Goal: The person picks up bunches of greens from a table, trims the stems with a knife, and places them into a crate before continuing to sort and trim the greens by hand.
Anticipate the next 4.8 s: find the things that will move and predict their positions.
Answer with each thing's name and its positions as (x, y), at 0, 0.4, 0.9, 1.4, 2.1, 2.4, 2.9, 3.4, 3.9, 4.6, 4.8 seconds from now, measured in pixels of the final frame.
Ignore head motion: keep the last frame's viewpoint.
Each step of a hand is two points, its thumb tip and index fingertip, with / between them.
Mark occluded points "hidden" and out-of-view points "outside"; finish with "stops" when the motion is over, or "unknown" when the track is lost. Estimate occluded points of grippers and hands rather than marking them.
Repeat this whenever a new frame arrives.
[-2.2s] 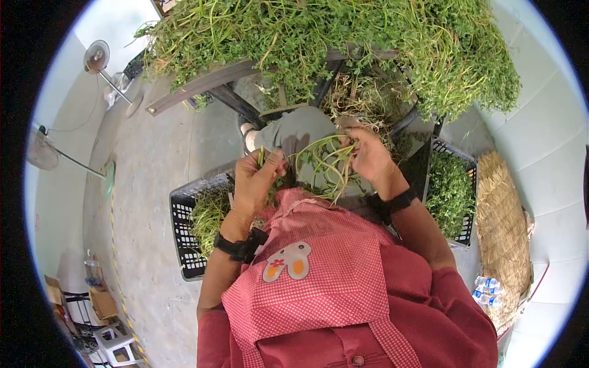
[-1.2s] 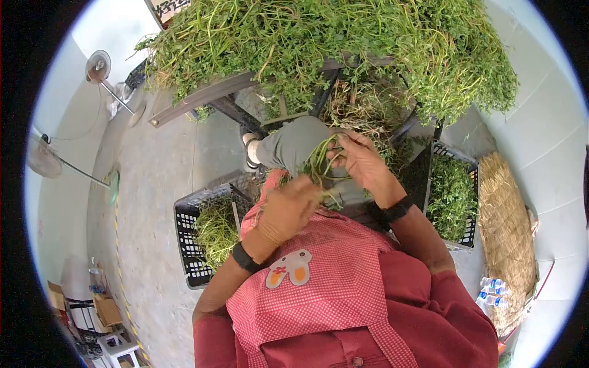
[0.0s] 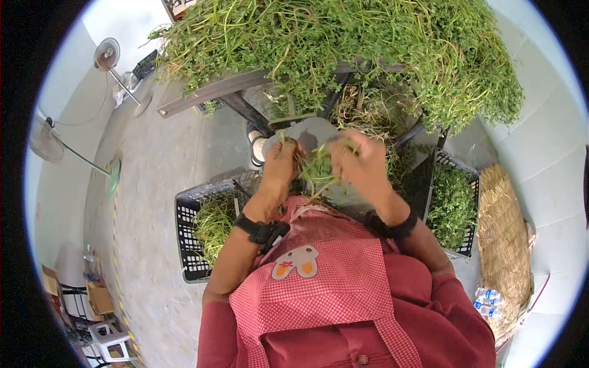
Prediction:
bunch of green stems: (311, 167) (319, 172) (325, 170) (309, 180) (304, 187) (303, 183) (299, 182) (295, 169) (294, 170) (265, 175) (267, 178)
left hand: (291, 140)/(300, 148) (291, 136)/(298, 149) (335, 154)/(334, 141) (310, 141)/(310, 144) (301, 142)/(301, 148) (292, 136)/(291, 145) (271, 130)/(285, 144) (255, 134)/(268, 145) (248, 136)/(261, 144) (228, 140)/(237, 148) (233, 128)/(243, 141)
right hand: (329, 148)/(329, 146) (386, 114)/(375, 112) (350, 133)/(337, 127) (356, 134)/(352, 123) (356, 121)/(352, 118) (411, 106)/(406, 106) (354, 155)/(354, 128) (324, 176)/(326, 171) (314, 175)/(315, 169) (399, 134)/(394, 132) (397, 133)/(406, 121)

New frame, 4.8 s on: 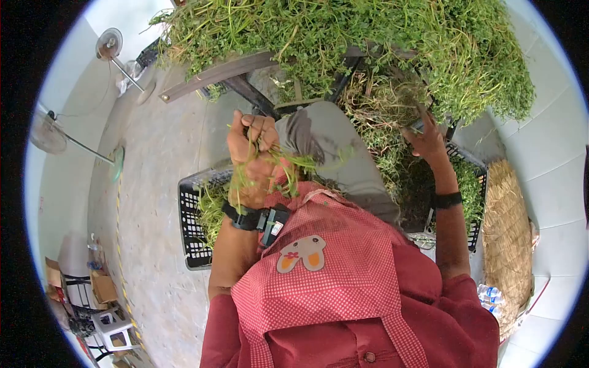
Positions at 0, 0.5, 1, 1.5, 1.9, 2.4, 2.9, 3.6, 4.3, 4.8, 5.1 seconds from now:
bunch of green stems: (271, 164) (309, 161) (314, 115) (305, 154) (317, 155) (320, 146) (326, 152) (326, 166) (322, 172) (315, 169) (314, 163)
left hand: (236, 111)/(247, 124) (272, 87)/(292, 112) (293, 95)/(310, 101) (257, 99)/(268, 118) (268, 90)/(274, 128) (271, 103)/(293, 125) (279, 110)/(313, 113) (298, 112)/(327, 143) (277, 109)/(290, 151) (272, 112)/(287, 155) (260, 117)/(279, 146)
right hand: (408, 121)/(417, 109) (317, 140)/(319, 132) (323, 138)/(330, 140) (332, 179)/(329, 150) (361, 167)/(362, 147) (348, 174)/(345, 163) (360, 147)/(360, 136) (345, 155)/(341, 149) (357, 151)/(351, 147) (337, 177)/(335, 170) (347, 188)/(345, 179)

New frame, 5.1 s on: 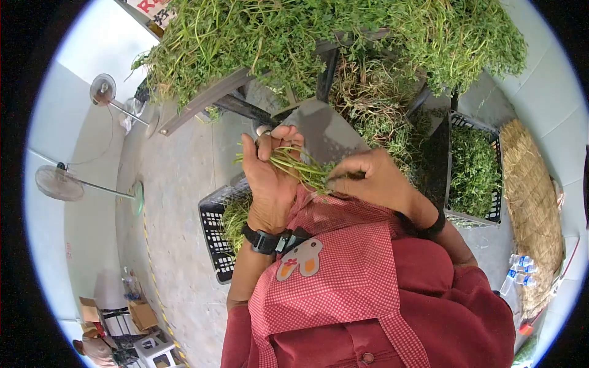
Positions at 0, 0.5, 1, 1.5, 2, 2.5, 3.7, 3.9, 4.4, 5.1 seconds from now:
bunch of green stems: (298, 167) (291, 161) (291, 158) (308, 158) (307, 163) (312, 174) (317, 173) (314, 173) (321, 175) (307, 169)
left hand: (242, 134)/(263, 158) (245, 132)/(267, 157) (247, 129)/(272, 154) (251, 132)/(267, 161) (239, 136)/(254, 164) (239, 128)/(260, 165) (241, 125)/(262, 163) (245, 124)/(265, 163) (252, 124)/(270, 162) (227, 131)/(244, 165)
right hand: (334, 185)/(333, 176) (315, 190)/(315, 172) (312, 181)/(313, 172) (335, 143)/(341, 143) (378, 129)/(368, 124) (319, 166)/(330, 160) (327, 165)/(322, 159) (328, 177)/(325, 164) (328, 170)/(333, 161) (475, 131)/(488, 126)

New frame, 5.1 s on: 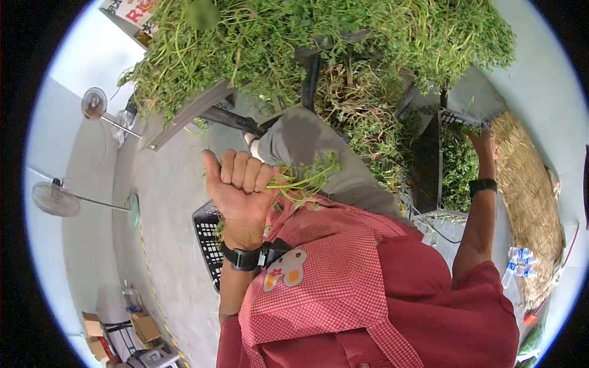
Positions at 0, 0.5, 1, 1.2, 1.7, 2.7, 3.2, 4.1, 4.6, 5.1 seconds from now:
bunch of green stems: (287, 182) (284, 189) (292, 190) (279, 191) (284, 190) (286, 184) (283, 181) (183, 182) (285, 160) (242, 163)
handful of leafy tips: hidden hidden hidden hidden hidden hidden hidden (350, 179) (314, 181) (315, 144)
left hand: (207, 149)/(225, 182) (207, 150)/(232, 186) (220, 150)/(242, 185) (201, 156)/(223, 190) (209, 148)/(230, 185) (217, 152)/(234, 179) (219, 150)/(237, 179) (182, 158)/(200, 178) (300, 164)/(296, 167) (251, 155)/(252, 160)
right hand: (465, 128)/(479, 122) (301, 189)/(287, 167) (323, 159)/(318, 152) (412, 121)/(416, 107) (301, 177)/(290, 158) (300, 179)/(301, 183) (295, 190)/(297, 182) (346, 156)/(340, 167) (301, 140)/(297, 151) (299, 153)/(301, 149)

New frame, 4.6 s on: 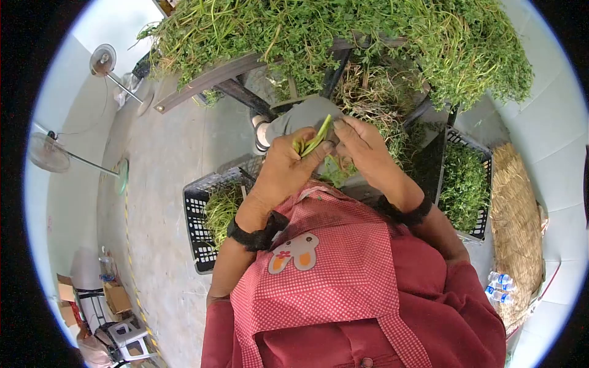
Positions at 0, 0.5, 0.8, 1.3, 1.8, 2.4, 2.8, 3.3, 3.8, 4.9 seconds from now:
bunch of green stems: (313, 143) (266, 137) (272, 140) (273, 138) (270, 133) (263, 129) (270, 129) (255, 140) hidden hidden
handful of leafy tips: (339, 169) (349, 132) (330, 135) (362, 114) (339, 162) (348, 171) (330, 149) hidden hidden hidden
left hand: (329, 148)/(322, 151) (278, 131)/(277, 136) (286, 129)/(286, 138) (291, 130)/(288, 140) (288, 127)/(286, 133) (276, 119)/(274, 132) (288, 125)/(285, 138) (269, 144)/(273, 145) (192, 231)/(180, 229) (201, 172)/(204, 171)
right hand: (335, 125)/(325, 136) (333, 137)/(332, 134) (312, 144)/(310, 137) (343, 113)/(344, 115) (327, 135)/(320, 140) (334, 163)/(335, 169) (317, 149)/(316, 146) (430, 120)/(433, 119) (452, 136)/(449, 137) (314, 176)/(307, 164)

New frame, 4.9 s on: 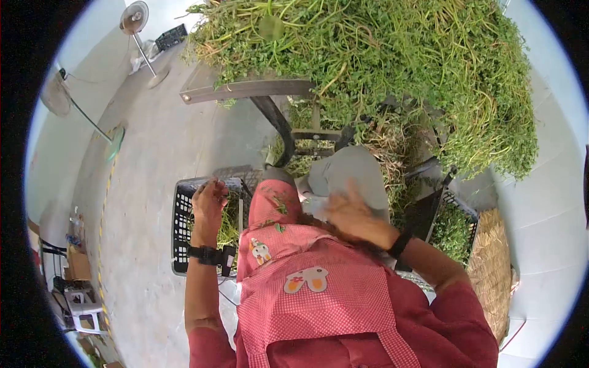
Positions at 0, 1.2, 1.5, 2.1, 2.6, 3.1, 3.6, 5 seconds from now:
long leafy sprig: hidden hidden hidden hidden hidden hidden (369, 32) (397, 7)
left hand: (214, 181)/(216, 181) (292, 183)/(290, 176) (298, 184)/(294, 179) (283, 196)/(274, 192) (282, 202)/(271, 196) (280, 201)/(269, 195) (279, 205)/(269, 194) (275, 187)/(272, 183)
right hand: (331, 218)/(326, 204) (329, 247)/(325, 236) (336, 248)/(333, 237) (334, 217)/(329, 212) (346, 174)/(341, 170) outside (392, 39)/(391, 22) (406, 5)/(405, 12)

